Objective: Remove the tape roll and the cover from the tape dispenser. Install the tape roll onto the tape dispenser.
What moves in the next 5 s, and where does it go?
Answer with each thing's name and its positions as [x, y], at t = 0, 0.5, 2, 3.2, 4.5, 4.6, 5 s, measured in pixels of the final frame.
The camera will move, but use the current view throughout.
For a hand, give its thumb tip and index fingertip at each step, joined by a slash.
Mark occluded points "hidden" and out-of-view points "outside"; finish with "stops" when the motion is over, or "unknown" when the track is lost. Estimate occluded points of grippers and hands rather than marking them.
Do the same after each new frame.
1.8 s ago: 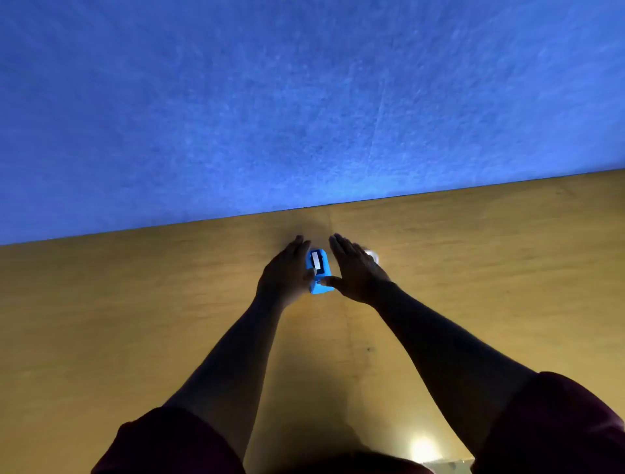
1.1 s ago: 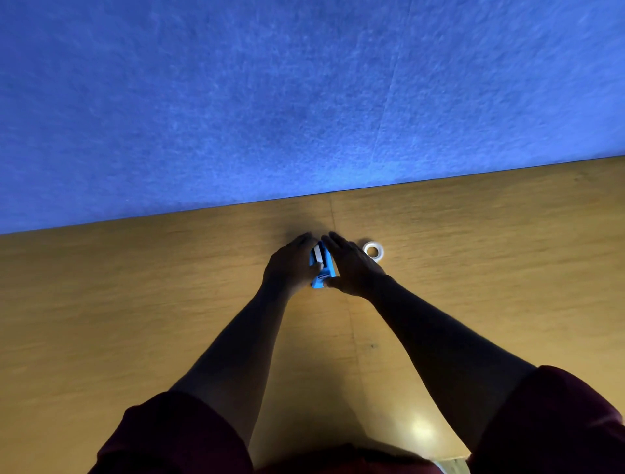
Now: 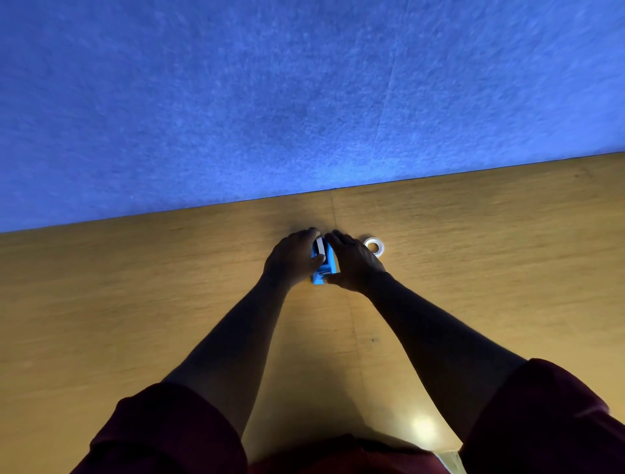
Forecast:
white tape roll: [320, 246] [317, 238] [320, 222] [314, 220] hidden hidden [315, 218]
black dispenser spindle: [324, 246] [322, 238] [327, 223] [350, 223] [343, 226] [345, 226] [340, 241]
left hand: [324, 256]/[318, 232] [320, 251]/[315, 224] [323, 236]/[321, 211] [317, 230]/[313, 210] [342, 219]/[341, 205] [345, 229]/[342, 213] [337, 248]/[335, 238]
right hand: [328, 280]/[326, 234] [324, 271]/[332, 229] [333, 224]/[332, 222] [353, 225]/[355, 220] [346, 227]/[349, 221] [346, 230]/[350, 222] [344, 247]/[349, 237]

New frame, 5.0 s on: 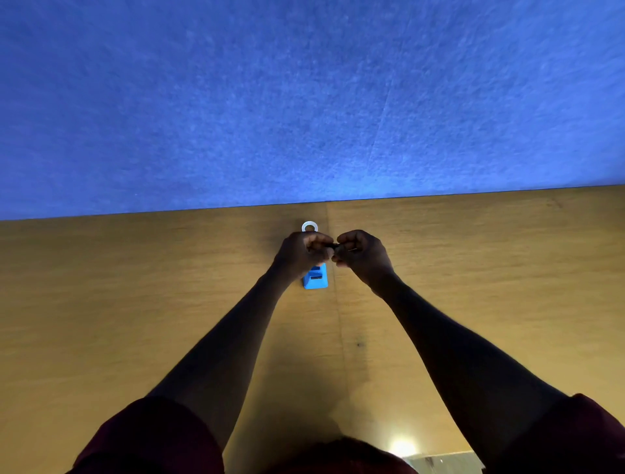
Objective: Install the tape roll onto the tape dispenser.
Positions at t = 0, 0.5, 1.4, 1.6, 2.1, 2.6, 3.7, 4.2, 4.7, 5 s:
white tape roll: [358, 259] [358, 259] [361, 257] [360, 256] [359, 252] [344, 249] [349, 275] [339, 274] [329, 266] [318, 262]
black dispenser spindle: [333, 246] [325, 250] [330, 240] [328, 241] [329, 244] [330, 251] [341, 272] [342, 273] [333, 266] [322, 261]
left hand: [329, 253]/[328, 243] [323, 253]/[323, 247] [329, 243]/[329, 236] [327, 244]/[326, 237] [327, 248]/[328, 241] [330, 255]/[328, 246] [340, 279]/[339, 266] [334, 276]/[333, 264] [315, 255]/[321, 257] [315, 251]/[320, 252]
right hand: [336, 252]/[341, 243] [359, 254]/[365, 239] [367, 266]/[359, 245] [366, 266]/[360, 246] [358, 264]/[357, 239] [343, 264]/[346, 240] [348, 289]/[349, 259] [340, 289]/[339, 262] [328, 282]/[329, 258] [319, 277]/[317, 248]

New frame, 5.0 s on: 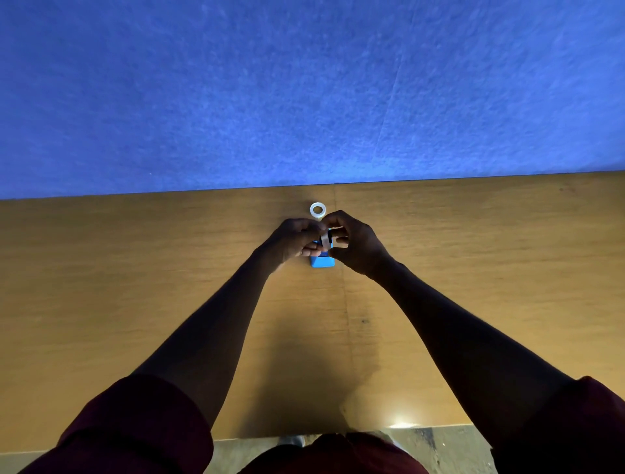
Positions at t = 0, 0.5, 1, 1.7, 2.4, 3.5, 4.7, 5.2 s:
white tape roll: [325, 238] [321, 227] [323, 229] [323, 229] [321, 226] [321, 225] [321, 230] [320, 233]
black dispenser spindle: [329, 238] [318, 228] [320, 229] [319, 230] [317, 227] [324, 226] [324, 231] [324, 234]
left hand: [323, 228]/[327, 230] [326, 236]/[322, 220] [325, 241]/[324, 219] [326, 238]/[323, 215] [322, 237]/[321, 211] [324, 236]/[320, 211] [323, 239]/[320, 217] [322, 243]/[318, 220]
right hand: [326, 254]/[325, 226] [338, 248]/[334, 215] [332, 253]/[332, 222] [328, 260]/[327, 225] [332, 227]/[333, 220] [326, 225]/[327, 225] [341, 250]/[333, 224] [335, 250]/[328, 222]

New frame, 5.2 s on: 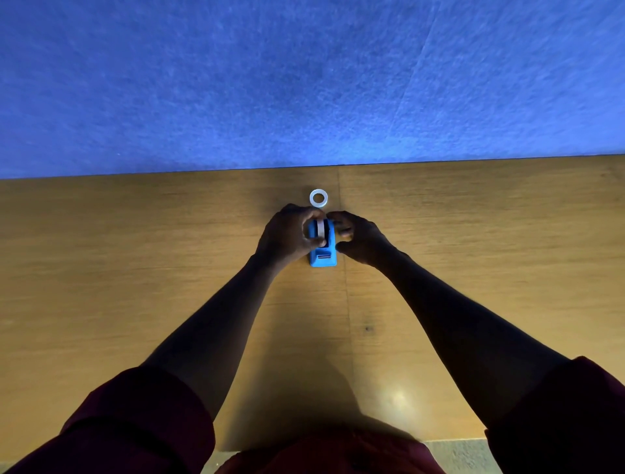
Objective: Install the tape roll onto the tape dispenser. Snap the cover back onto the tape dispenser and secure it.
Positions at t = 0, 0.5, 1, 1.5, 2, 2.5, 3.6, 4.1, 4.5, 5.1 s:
left hand: [323, 242]/[319, 214] [324, 245]/[321, 217] [326, 250]/[321, 217] [320, 265]/[301, 216] [317, 280]/[291, 223] [327, 269]/[307, 218] stops
right hand: [338, 248]/[331, 216] [338, 249]/[331, 217] [335, 246]/[331, 217] [324, 235]/[322, 220] stops

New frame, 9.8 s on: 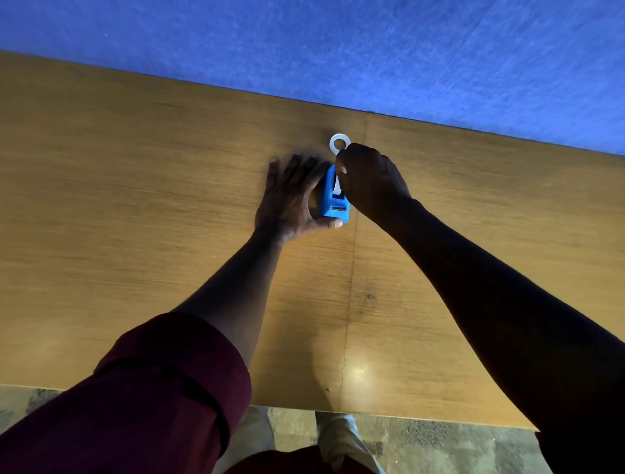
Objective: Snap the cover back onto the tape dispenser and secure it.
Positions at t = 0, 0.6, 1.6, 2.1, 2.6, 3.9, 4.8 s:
left hand: [338, 224]/[324, 161] [338, 224]/[324, 161] [337, 222]/[323, 161] [335, 223]/[324, 161] [332, 223]/[323, 162] [335, 223]/[322, 163] [307, 214]/[304, 180]
right hand: [339, 174]/[343, 169] [346, 180]/[349, 177] [354, 201]/[354, 203] [349, 211]/[352, 216] [345, 217]/[349, 221] [337, 230]/[344, 232] [356, 224]/[370, 198]

